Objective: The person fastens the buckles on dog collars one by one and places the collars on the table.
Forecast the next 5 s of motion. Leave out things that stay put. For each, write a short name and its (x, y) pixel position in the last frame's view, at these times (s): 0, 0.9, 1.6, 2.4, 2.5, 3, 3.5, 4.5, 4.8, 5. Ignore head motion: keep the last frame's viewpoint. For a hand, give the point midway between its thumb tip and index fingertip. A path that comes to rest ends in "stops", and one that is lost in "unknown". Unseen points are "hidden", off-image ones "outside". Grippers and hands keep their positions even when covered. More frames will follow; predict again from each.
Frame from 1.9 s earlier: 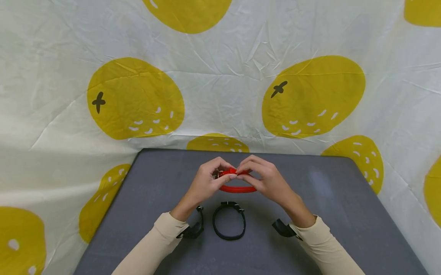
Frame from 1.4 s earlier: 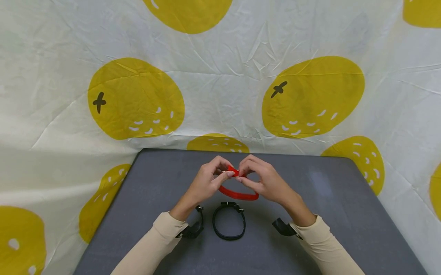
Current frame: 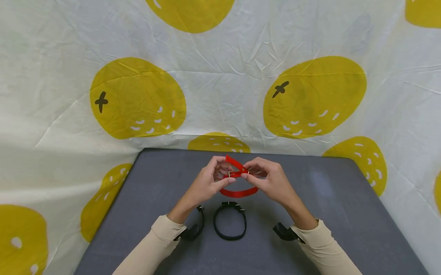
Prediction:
red dog collar: (238, 181) (235, 187) (232, 191) (231, 189) (231, 189) (233, 184) stops
right hand: (247, 174) (246, 165) (246, 174) (244, 176) (243, 178) (239, 176) (236, 178) (241, 177) stops

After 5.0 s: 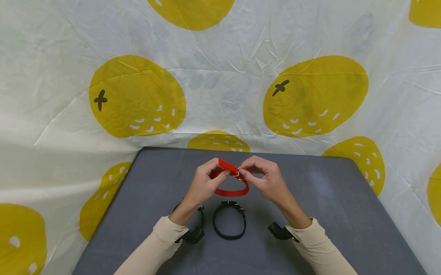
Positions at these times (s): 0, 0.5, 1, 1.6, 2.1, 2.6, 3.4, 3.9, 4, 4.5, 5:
red dog collar: (231, 182) (232, 181) (232, 181) (232, 184) (233, 181) (232, 185) (232, 186) (234, 182) (235, 182) (236, 185) (244, 192)
right hand: (243, 173) (239, 175) (240, 177) (239, 177) (241, 172) (244, 172) (240, 180) (237, 176) (238, 176) (249, 177) (259, 180)

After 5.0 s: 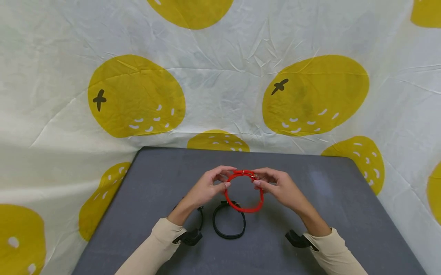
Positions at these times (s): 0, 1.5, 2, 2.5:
red dog collar: (243, 192) (264, 208) (269, 213) (271, 217)
left hand: (238, 178) (258, 197) (264, 201) (264, 206)
right hand: (258, 180) (279, 198) (284, 203) (284, 206)

